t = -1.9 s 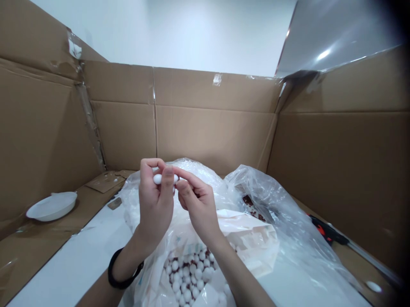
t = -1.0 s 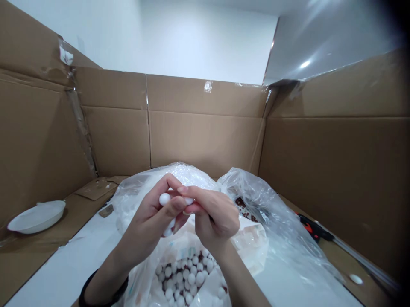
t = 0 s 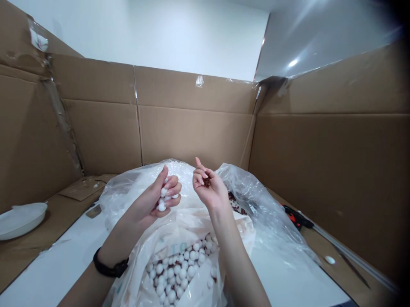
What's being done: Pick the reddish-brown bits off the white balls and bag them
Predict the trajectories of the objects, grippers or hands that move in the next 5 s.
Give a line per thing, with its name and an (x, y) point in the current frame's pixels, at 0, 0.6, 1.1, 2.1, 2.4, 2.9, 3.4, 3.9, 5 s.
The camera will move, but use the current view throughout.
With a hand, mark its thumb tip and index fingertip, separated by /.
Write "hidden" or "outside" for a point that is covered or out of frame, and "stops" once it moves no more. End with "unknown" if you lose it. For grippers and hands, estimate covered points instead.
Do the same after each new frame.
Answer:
handful of reddish-brown bits: (206, 182) (197, 184) (189, 183) (188, 181) hidden hidden hidden hidden (183, 183)
white ball: hidden (159, 178) (163, 177) (169, 176) (169, 178) (172, 178) (173, 180) (169, 182) hidden
left hand: (171, 165)/(166, 191) (173, 170)/(165, 188) (169, 166)/(166, 182) (169, 164)/(168, 187) (171, 165)/(169, 189) (173, 168)/(168, 191) (173, 168)/(169, 191) (167, 171)/(167, 193) (173, 179)/(168, 196)
right hand: (201, 169)/(201, 158) (192, 172)/(190, 160) (186, 170)/(181, 162) (191, 158)/(180, 166) (189, 160)/(182, 161) (180, 164)/(181, 183) (174, 166)/(174, 182) (170, 168)/(170, 177) (189, 160)/(175, 170)

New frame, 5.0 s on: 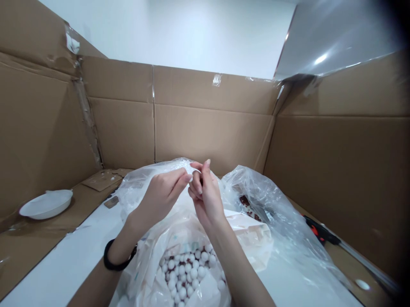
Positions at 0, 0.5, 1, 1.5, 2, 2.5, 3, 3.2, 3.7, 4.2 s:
handful of white balls: hidden hidden hidden (182, 180) (177, 178) (175, 182) (172, 185) (174, 189) (177, 192) (174, 182)
white ball: hidden hidden hidden hidden hidden hidden (180, 170) (185, 169) (188, 171) hidden
left hand: (191, 177)/(185, 193) (194, 182)/(193, 190) (193, 182)/(194, 181) (190, 177)/(192, 175) (189, 173)/(187, 172) (187, 167)/(192, 177) (184, 169)/(181, 177) (186, 165)/(182, 181) (189, 166)/(182, 176) (188, 169)/(186, 172)
right hand: (208, 158)/(193, 168) (205, 174)/(205, 163) (203, 173)/(195, 159) (199, 171)/(201, 167) (190, 169)/(198, 184) (197, 162)/(201, 180) (192, 164)/(196, 186) (195, 163)/(197, 183) (193, 164)/(189, 183) (191, 169)/(187, 178)

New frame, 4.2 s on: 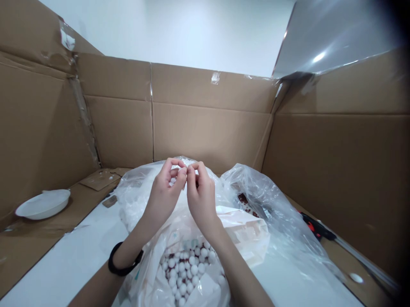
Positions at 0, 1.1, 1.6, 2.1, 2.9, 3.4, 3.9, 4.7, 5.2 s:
handful of white balls: (172, 181) (173, 197) (175, 197) (179, 197) hidden hidden hidden hidden hidden
handful of reddish-brown bits: hidden hidden hidden hidden (216, 185) (206, 186) (200, 189) (201, 188) (203, 186)
white ball: hidden (188, 174) (188, 173) (199, 171) hidden hidden hidden hidden hidden
left hand: (187, 167)/(185, 171) (187, 167)/(183, 177) (187, 169)/(178, 176) (190, 168)/(181, 178) (201, 183)/(206, 185) (196, 182)/(200, 181) (192, 182)/(196, 182) (193, 184)/(194, 186) (189, 172)/(191, 175)
right hand: (189, 168)/(185, 177) (199, 167)/(197, 186) (195, 168)/(191, 182) (194, 167)/(193, 176) (212, 171)/(223, 170) (205, 174)/(196, 161) (201, 174)/(190, 161) (202, 175)/(192, 162) (199, 172)/(206, 177)

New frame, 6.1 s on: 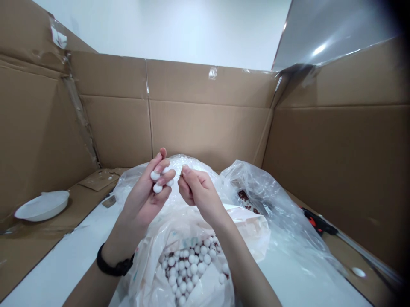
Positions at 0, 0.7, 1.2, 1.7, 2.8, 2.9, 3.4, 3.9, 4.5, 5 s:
handful of white balls: (160, 180) (156, 181) (156, 182) (155, 186) (157, 179) (161, 181) (164, 192) (165, 199) (166, 203) (161, 200)
handful of reddish-brown bits: hidden hidden hidden hidden (190, 180) (195, 178) (204, 183) (208, 184) (211, 185) (206, 183)
white ball: (170, 182) (167, 182) (168, 186) (166, 186) (173, 169) (178, 166) (182, 166) (186, 176) (187, 183) (183, 178)
left hand: (164, 157)/(167, 154) (156, 157)/(157, 152) (158, 156)/(160, 153) (157, 153)/(162, 156) (162, 166)/(158, 167) (169, 162)/(166, 168) (179, 160)/(179, 180) (186, 171)/(185, 183) (185, 180)/(182, 189) (181, 174)/(181, 180)
right hand: (184, 163)/(191, 193) (174, 173)/(184, 199) (175, 173)/(183, 202) (172, 173)/(174, 200) (174, 171)/(173, 173) (178, 169)/(174, 166) (180, 177)/(175, 159) (180, 181)/(178, 173) (181, 184)/(181, 179) (184, 181)/(175, 170)

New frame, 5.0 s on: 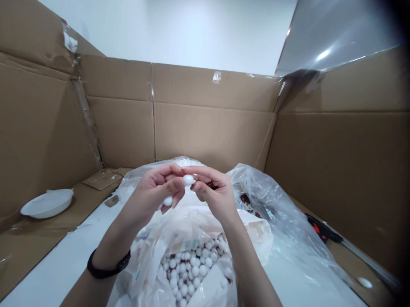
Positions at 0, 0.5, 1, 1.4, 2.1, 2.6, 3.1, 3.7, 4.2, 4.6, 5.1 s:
handful of white balls: (167, 201) (168, 202) (177, 223) hidden hidden hidden hidden hidden hidden (147, 183) (146, 183)
handful of reddish-brown bits: (211, 185) (213, 188) (222, 180) (209, 183) (201, 188) (201, 187) hidden hidden hidden hidden hidden
white ball: (188, 180) (188, 182) (202, 225) hidden hidden hidden hidden hidden hidden hidden hidden
left hand: (187, 176)/(186, 182) (188, 178)/(185, 186) (198, 226)/(207, 224) (195, 188)/(195, 183) (192, 183)/(194, 182) (186, 184)/(192, 181) (188, 169)/(188, 173) (187, 173)/(188, 170) (158, 156)/(157, 153) (157, 160)/(147, 155) (155, 160)/(146, 158)
right hand: (189, 183)/(181, 172) (192, 181)/(184, 180) (216, 167)/(222, 162) (208, 173)/(202, 159) (200, 174)/(188, 163) (202, 173)/(191, 162) (200, 160)/(200, 184) (193, 163)/(193, 184) (179, 173)/(180, 200) (175, 179)/(173, 203) (173, 179)/(166, 188)

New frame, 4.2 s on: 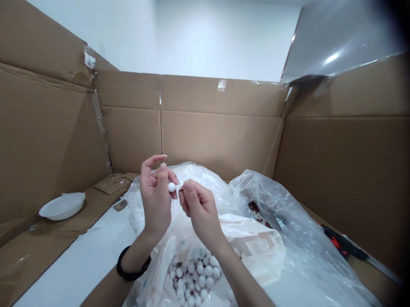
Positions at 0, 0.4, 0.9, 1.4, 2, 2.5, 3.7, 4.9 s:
handful of reddish-brown bits: hidden hidden hidden hidden hidden hidden (207, 194) (200, 197)
white ball: (172, 187) (172, 190) (171, 192) (171, 193) (174, 188) (196, 181) hidden hidden
left hand: (166, 163)/(166, 160) (166, 166)/(156, 161) (164, 167)/(156, 164) (165, 167)/(159, 169) (166, 165)/(168, 165) (193, 177)/(195, 180) (200, 189)/(207, 187) (195, 183)/(197, 189)
right hand: (186, 180)/(188, 206) (183, 185)/(181, 208) (181, 185)/(174, 193) (177, 186)/(173, 193) (183, 180)/(175, 192) (203, 171)/(191, 190) (207, 179)/(194, 167) (196, 180)/(189, 169)

